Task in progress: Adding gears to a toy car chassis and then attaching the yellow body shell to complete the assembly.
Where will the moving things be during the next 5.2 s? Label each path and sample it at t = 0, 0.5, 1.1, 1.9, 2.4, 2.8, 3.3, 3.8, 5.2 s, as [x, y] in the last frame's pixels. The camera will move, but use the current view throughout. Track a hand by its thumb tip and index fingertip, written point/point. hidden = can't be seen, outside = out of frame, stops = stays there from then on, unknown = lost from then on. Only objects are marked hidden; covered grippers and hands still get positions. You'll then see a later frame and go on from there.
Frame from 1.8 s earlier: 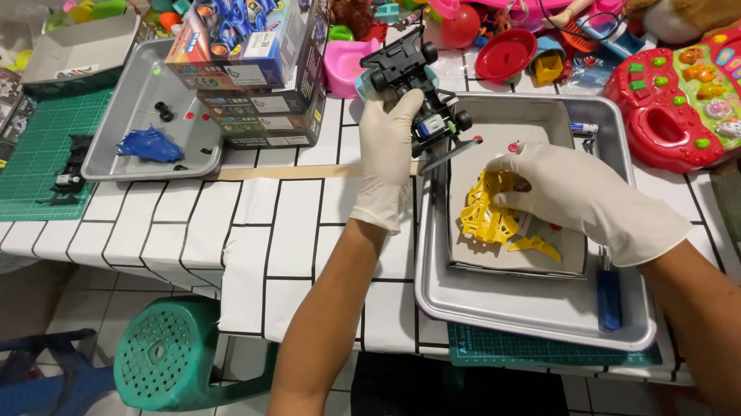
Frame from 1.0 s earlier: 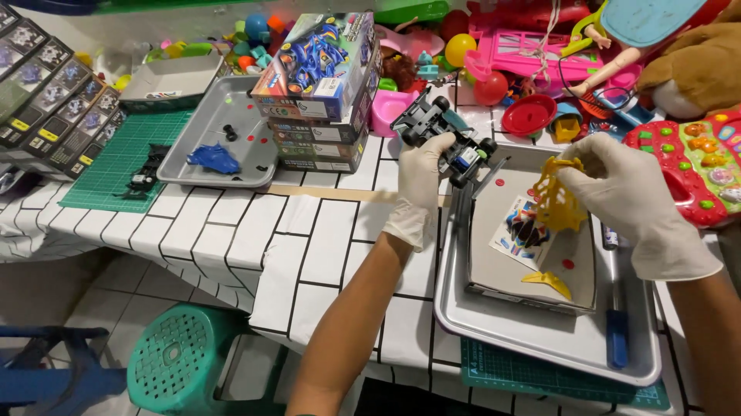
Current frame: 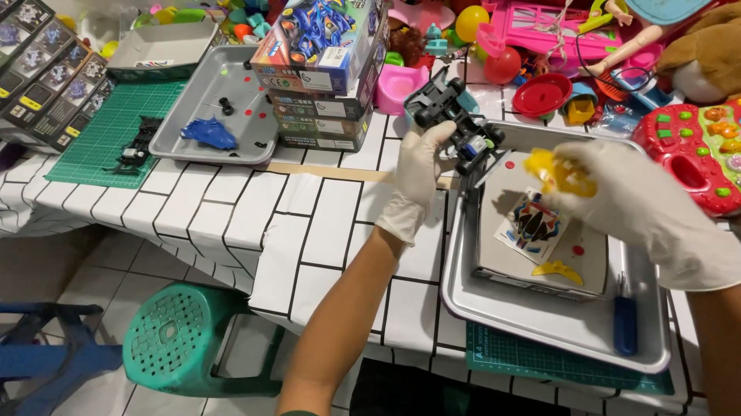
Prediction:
black toy car chassis: [456, 124] [526, 193] [526, 198] [493, 169] [467, 148] [466, 147] [499, 142] [518, 137] [512, 139]
yellow car body shell: [558, 174] [542, 163] [543, 164] [502, 155] [473, 135] [472, 135] [506, 132] [524, 125] [518, 129]
left hand: [450, 125]/[449, 118] [524, 184]/[525, 160] [529, 181]/[533, 154] [500, 149]/[501, 137] [474, 135]/[467, 117] [473, 132]/[468, 119] [513, 127]/[498, 111] [531, 121]/[518, 106] [525, 125]/[506, 109]
right hand: [549, 203]/[552, 161] [528, 186]/[542, 132] [530, 183]/[545, 133] [528, 191]/[528, 147] [566, 200]/[576, 185] [568, 182]/[569, 185] [560, 158]/[564, 154] [570, 151]/[582, 146] [566, 153]/[573, 150]

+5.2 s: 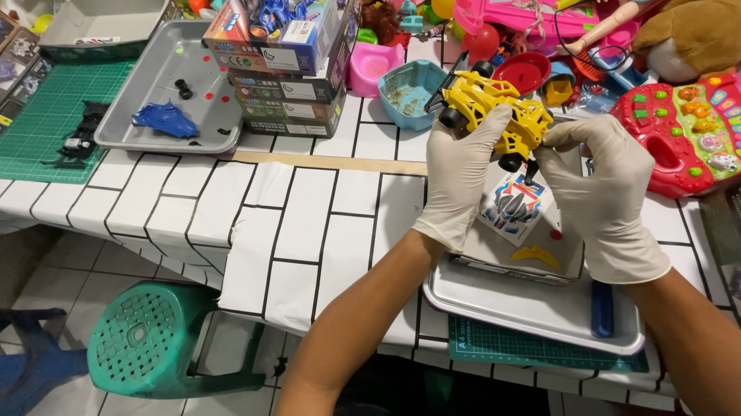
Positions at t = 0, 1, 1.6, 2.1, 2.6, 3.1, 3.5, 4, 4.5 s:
black toy car chassis: [492, 122] [492, 123] [486, 124] [480, 124] [466, 120] [474, 119] [477, 124] [465, 119] [504, 124]
yellow car body shell: [498, 112] [496, 111] [490, 112] [485, 111] [470, 106] [478, 109] [481, 115] [469, 109] [507, 116]
small yellow wing piece: [536, 254] [536, 254] [536, 254] [536, 254] [528, 255] [562, 151] [541, 155] [534, 149] [520, 174]
left hand: [505, 107]/[486, 91] [514, 97]/[467, 85] [510, 96]/[464, 85] [492, 108]/[469, 89] [486, 105]/[466, 93] [493, 108]/[474, 92] [498, 117]/[476, 102] [487, 112]/[460, 91] [521, 131]/[504, 107]
right hand: [546, 137]/[554, 134] [537, 144]/[546, 110] [532, 145]/[547, 106] [521, 156]/[537, 136] [536, 262]/[519, 256] [572, 166]/[552, 154] [548, 162]/[543, 150] [536, 170]/[541, 150] [543, 173]/[542, 166]

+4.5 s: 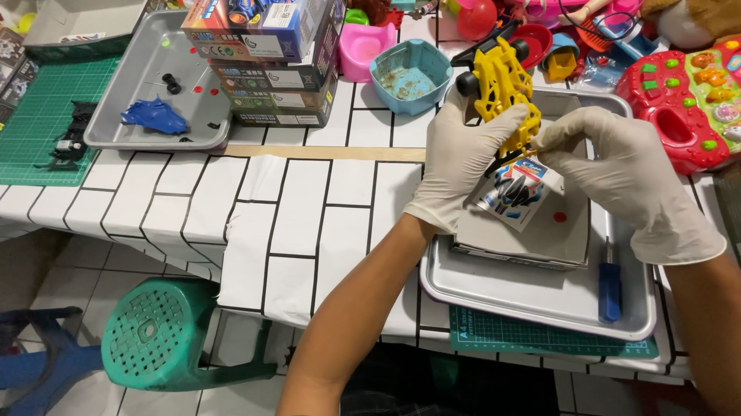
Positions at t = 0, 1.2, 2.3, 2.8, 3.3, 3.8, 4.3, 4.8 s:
black toy car chassis: [502, 102] [516, 97] [520, 97] [524, 98] [462, 87] [477, 95] stops
yellow car body shell: [506, 92] [520, 84] [524, 85] [529, 87] [466, 72] [481, 84] stops
small yellow wing piece: [522, 154] [532, 144] [539, 148] [538, 150] [498, 115] [512, 121] stops
left hand: [521, 108]/[503, 82] [539, 111]/[520, 82] [540, 112]/[524, 83] [544, 118]/[526, 88] [482, 81]/[466, 61] [483, 82]/[476, 66] stops
right hand: [546, 152]/[545, 145] [545, 138]/[549, 131] [537, 149]/[561, 96] [538, 153]/[566, 103] [549, 149]/[543, 138] [536, 145]/[542, 137] [538, 134]/[536, 128] [539, 138]/[537, 122]

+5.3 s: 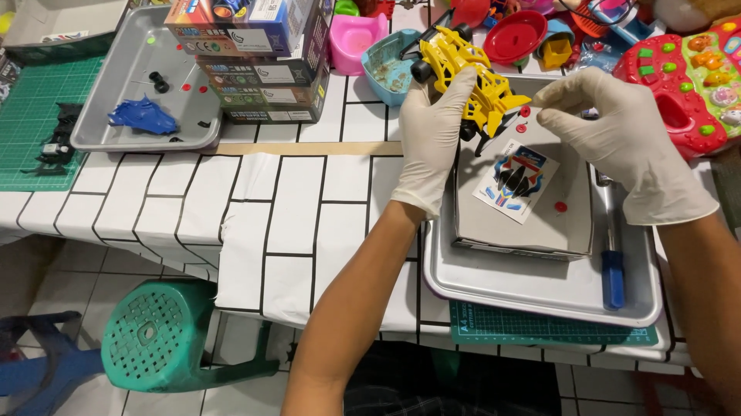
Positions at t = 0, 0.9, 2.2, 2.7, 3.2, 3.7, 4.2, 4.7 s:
black toy car chassis: [463, 89] [476, 85] [487, 78] [482, 77] [479, 76] [483, 77] [478, 76] [452, 67]
yellow car body shell: [468, 79] [480, 74] [489, 63] [484, 63] [481, 63] [485, 64] [479, 61] [453, 55]
small yellow wing piece: [504, 107] [517, 100] [530, 91] [526, 87] [526, 83] [528, 86] [523, 83] [489, 87]
small red roller: [524, 111] [538, 101] [550, 85] [549, 81] [547, 77] [551, 82] [546, 78] [517, 90]
small red roller: [521, 128] hidden [510, 143] [509, 140] [510, 136] [511, 140] [505, 138] [465, 139]
left hand: [470, 71]/[458, 58] [481, 76]/[468, 59] [493, 81]/[482, 69] [487, 79]/[479, 64] [483, 75]/[476, 66] [486, 78]/[477, 68] [481, 74]/[476, 65] [455, 57]/[451, 50]
right hand: [538, 119]/[543, 105] [532, 146]/[522, 138] [514, 144]/[519, 132] [515, 142]/[517, 129] [512, 145]/[518, 113] [510, 152]/[514, 129] [513, 154]/[537, 115] [495, 121]/[502, 101]

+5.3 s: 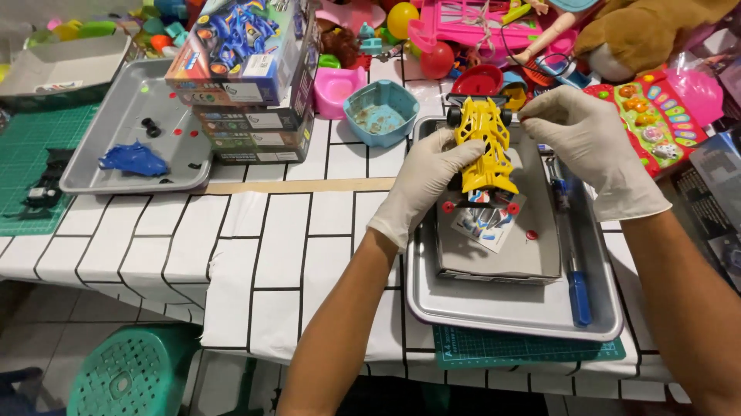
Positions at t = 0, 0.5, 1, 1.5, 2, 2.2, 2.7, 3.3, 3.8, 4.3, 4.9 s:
black toy car chassis: [483, 156] [490, 165] [489, 167] [490, 165] [489, 164] [488, 163] [478, 149] [474, 152] [483, 160] [499, 186] [499, 189]
yellow car body shell: [485, 143] [494, 156] [492, 157] [493, 155] [493, 154] [493, 153] [481, 139] [477, 143] [488, 152] [505, 176] [506, 181]
small yellow wing piece: [491, 184] [492, 197] [492, 198] [494, 196] [497, 193] [494, 193] [491, 178] [490, 181] [497, 189] [497, 215] [497, 220]
small red roller: [513, 208] [512, 223] [511, 224] [513, 222] [513, 222] [510, 222] [514, 199] [510, 204] [516, 217] [509, 252] [506, 255]
small red roller: [448, 207] [450, 215] [449, 214] [452, 214] [454, 212] [452, 211] [453, 204] [452, 207] [456, 211] [447, 225] [448, 227]
small red roller: [520, 119] [533, 111] [528, 112] [524, 113] [520, 114] [522, 114] [498, 92] [493, 97] hidden hidden [545, 155]
small red roller: [531, 235] [531, 235] [531, 235] [531, 235] [531, 235] [531, 235] [531, 235] hidden hidden [494, 120] [493, 126]
left hand: [482, 144]/[483, 137] [492, 158]/[492, 151] [492, 159]/[491, 152] [491, 157]/[493, 149] [492, 156]/[494, 149] [491, 156]/[494, 147] [478, 140]/[474, 136] [482, 146]/[473, 127] [490, 154]/[467, 113] [504, 180]/[484, 129] [505, 186]/[490, 129]
right hand: [525, 125]/[526, 114] [535, 117]/[533, 106] [530, 117]/[525, 110] [525, 115]/[525, 108] [526, 118]/[523, 102] [525, 119]/[522, 105] [533, 212]/[530, 199] [542, 221]/[552, 217] [556, 152]/[556, 143] [493, 113]/[489, 109] [498, 116]/[486, 119]

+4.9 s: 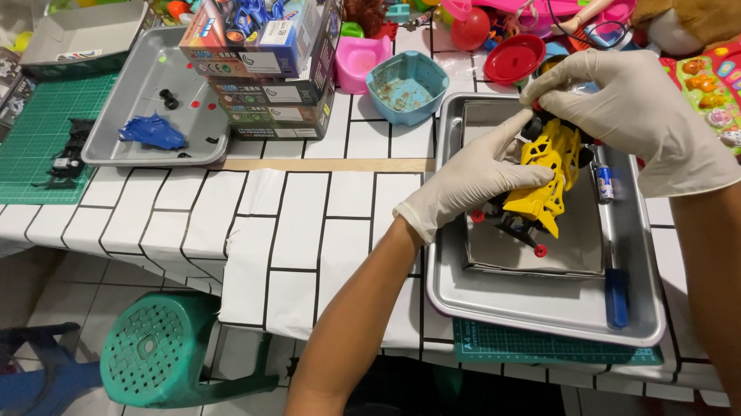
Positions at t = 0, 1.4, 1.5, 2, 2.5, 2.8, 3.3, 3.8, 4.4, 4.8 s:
black toy car chassis: [538, 178] [540, 172] [537, 171] [450, 101] [462, 110] [453, 103] [458, 102] [451, 106] [445, 100] [444, 99]
yellow car body shell: [548, 169] [548, 165] [544, 162] [453, 89] [468, 98] [457, 93] [461, 91] [455, 95] [446, 87] [444, 87]
small yellow wing piece: [534, 211] [532, 209] [531, 203] [474, 120] [490, 133] [482, 125] [488, 119] [496, 107] [492, 98] [489, 98]
small red roller: [541, 251] [543, 248] [547, 243] [511, 133] [523, 145] [515, 136] [522, 127] [515, 103] [508, 95] [504, 96]
small red roller: [477, 216] [476, 216] [476, 212] [448, 166] [460, 173] [456, 169] [465, 166] [490, 158] [488, 149] [486, 149]
small red roller: [597, 141] [602, 136] [600, 126] [454, 29] [474, 36] [456, 32] [451, 32] [417, 44] hidden hidden
small red roller: [537, 105] [539, 103] [533, 99] [396, 60] [412, 63] [399, 65] [397, 67] [385, 96] [381, 91] [379, 92]
left hand: [548, 175]/[532, 109] [549, 172]/[537, 105] [546, 165]/[522, 107] [453, 89]/[421, 60] [471, 96]/[442, 67] [461, 93]/[431, 66] [466, 92]/[439, 89] [463, 93]/[455, 82] [454, 86]/[448, 75] [453, 85]/[448, 75]
right hand: [545, 94]/[529, 98] [550, 98]/[542, 72] [564, 73]/[561, 53] [537, 133]/[538, 130] [529, 137]/[535, 142] [527, 133]/[531, 137] [514, 140]/[541, 137] [542, 109]/[541, 104] [497, 148]/[497, 139] [493, 149]/[494, 141]

